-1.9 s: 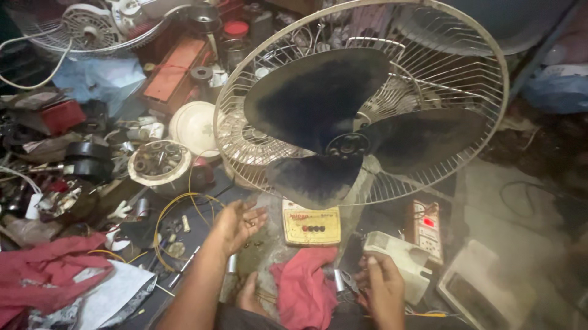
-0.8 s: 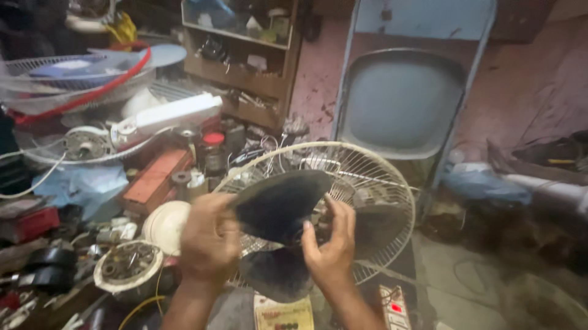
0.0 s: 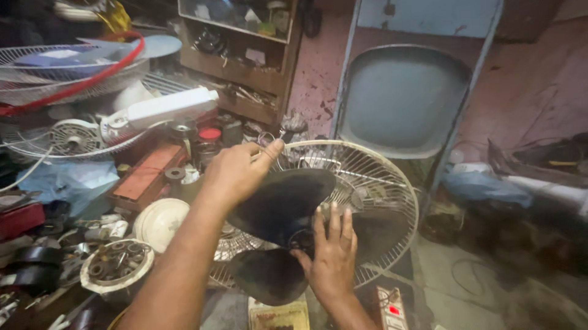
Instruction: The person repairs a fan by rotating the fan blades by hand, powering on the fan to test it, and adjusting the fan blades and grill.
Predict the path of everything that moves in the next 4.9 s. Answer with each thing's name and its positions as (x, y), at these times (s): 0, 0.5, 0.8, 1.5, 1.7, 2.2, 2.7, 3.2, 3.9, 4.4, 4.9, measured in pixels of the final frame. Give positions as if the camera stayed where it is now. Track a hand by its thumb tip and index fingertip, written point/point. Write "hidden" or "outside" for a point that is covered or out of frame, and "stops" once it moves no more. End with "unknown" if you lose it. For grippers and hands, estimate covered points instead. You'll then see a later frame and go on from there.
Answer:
white wire fan grill: (314, 213) (313, 214) (311, 215) (308, 219) (309, 219) (308, 216) (307, 217) (302, 219) (310, 218) stops
left hand: (279, 144)/(260, 154) (278, 146)/(262, 159) (279, 146)/(261, 158) (279, 148)/(260, 159) (280, 149)/(259, 156) (284, 170)/(268, 147) (283, 161)/(265, 151) (277, 157)/(260, 153) (272, 146)/(262, 153) (276, 155)/(259, 151) (282, 165)/(260, 146)
right hand: (296, 252)/(320, 207) (299, 253)/(315, 209) (297, 252)/(318, 209) (357, 203)/(408, 167) (358, 197)/(391, 139) (356, 192)/(386, 148) (358, 190)/(388, 157) (355, 188)/(393, 159) (357, 200)/(390, 154) stops

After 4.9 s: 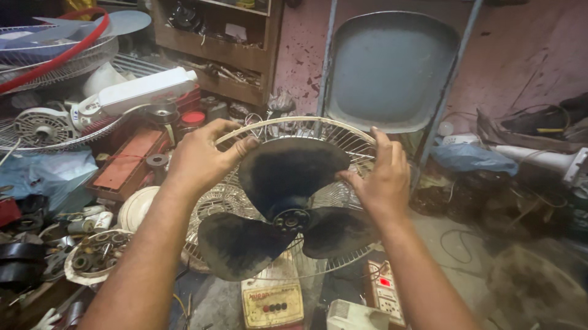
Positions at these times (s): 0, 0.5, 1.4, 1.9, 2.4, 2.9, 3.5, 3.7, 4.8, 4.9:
left hand: (259, 144)/(236, 125) (253, 152)/(236, 129) (247, 132)/(236, 127) (221, 116)/(225, 137) (227, 122)/(229, 135) stops
right hand: (337, 176)/(376, 128) (339, 173)/(378, 130) (298, 231)/(323, 194) (282, 238)/(303, 200) (301, 231)/(296, 197) (292, 233)/(295, 197) (275, 252)/(316, 223) (275, 251)/(314, 222) (288, 219)/(311, 222) (288, 218)/(307, 225)

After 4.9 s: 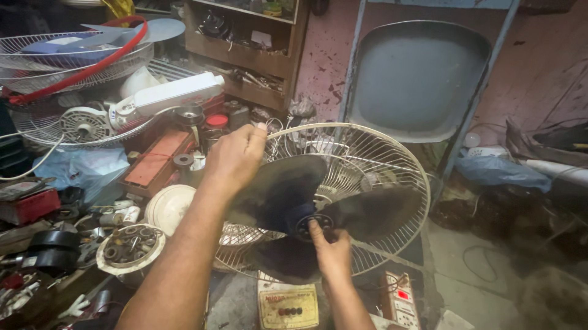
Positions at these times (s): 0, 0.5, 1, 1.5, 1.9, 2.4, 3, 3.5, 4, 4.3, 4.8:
left hand: (261, 125)/(258, 138) (260, 126)/(258, 137) (262, 128)/(259, 143) (263, 125)/(260, 145) (261, 126)/(256, 147) (269, 123)/(265, 139) (273, 127)/(263, 149) stops
right hand: (311, 222)/(328, 231) (322, 230)/(326, 237) (298, 242)/(333, 194) (304, 239)/(330, 196) (303, 238)/(322, 207) (304, 236)/(323, 203) (305, 239)/(314, 207) (308, 221)/(337, 223) (312, 243)/(326, 245) (310, 234)/(346, 223) (317, 229)/(334, 236)

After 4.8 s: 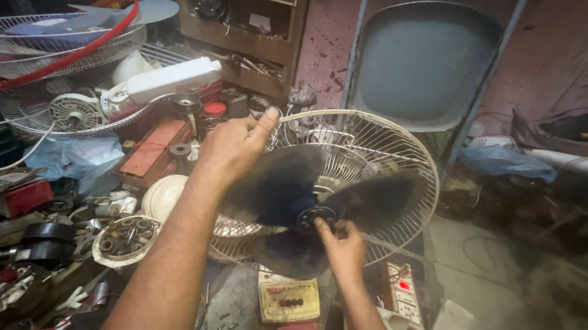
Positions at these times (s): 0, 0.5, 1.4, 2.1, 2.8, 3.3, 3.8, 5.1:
white wire fan grill: (326, 190) (326, 191) (325, 190) (324, 190) (311, 193) (306, 187) (306, 190) (310, 193)
left hand: (273, 113)/(259, 138) (273, 113)/(261, 139) (271, 113)/(260, 138) (270, 113)/(258, 141) (254, 170)/(268, 164) (292, 149)/(307, 168) (294, 164)/(293, 189) (301, 158)/(326, 173)
right hand: (317, 220)/(334, 227) (317, 221)/(317, 235) (313, 220)/(339, 203) (319, 222)/(310, 240) (384, 167)/(411, 126) (387, 169)/(420, 133) (391, 168)/(431, 137) (388, 184)/(432, 129)

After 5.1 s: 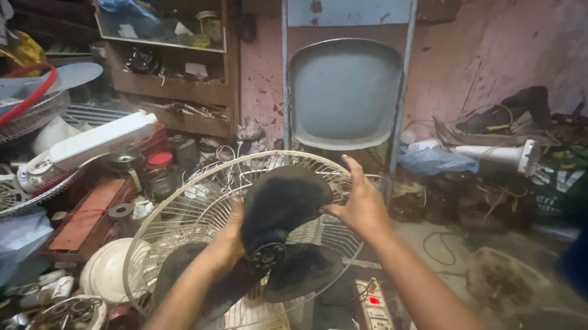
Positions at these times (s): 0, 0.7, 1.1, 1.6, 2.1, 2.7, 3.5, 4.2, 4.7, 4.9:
left hand: (234, 201)/(266, 208) (242, 205)/(243, 200) (247, 196)/(278, 205) (277, 209)/(276, 195) (215, 280)/(193, 268) (232, 216)/(245, 236) (239, 220)/(256, 232) (261, 210)/(258, 202) (203, 260)/(193, 246) (209, 222)/(226, 233)
right hand: (321, 210)/(347, 154) (323, 203)/(352, 169) (326, 205)/(350, 166) (340, 184)/(344, 172) (318, 203)/(345, 171) (320, 209)/(348, 169) (321, 205)/(353, 171) (328, 192)/(344, 173) (315, 202)/(346, 171) (316, 203)/(348, 172)

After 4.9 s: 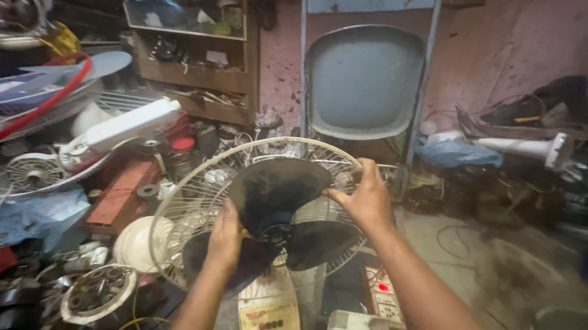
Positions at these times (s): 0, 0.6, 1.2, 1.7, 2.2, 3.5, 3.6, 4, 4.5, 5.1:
black three-blade fan propeller: (275, 235) (281, 235) (279, 236) (273, 234) (270, 235) (276, 235) (275, 234) (274, 236) (274, 237) (262, 238)
white wire fan grill: (262, 216) (259, 208) (263, 214) (277, 214) (270, 213) (272, 212) (272, 212) (272, 212) (271, 212) (268, 209)
left hand: (226, 205)/(242, 217) (246, 184)/(248, 194) (246, 193)/(249, 191) (179, 157)/(182, 169) (162, 167)/(173, 190) (165, 175)/(177, 196) (165, 174)/(174, 200) (163, 175)/(171, 203) (165, 176)/(173, 202) (162, 176)/(175, 195)
right hand: (326, 192)/(358, 164) (330, 196)/(362, 167) (333, 199)/(362, 159) (287, 256)/(305, 224) (260, 248)/(293, 222) (261, 239)/(296, 233) (261, 239)/(292, 237) (260, 240)/(285, 240) (260, 242)/(293, 237) (253, 258)/(274, 225)

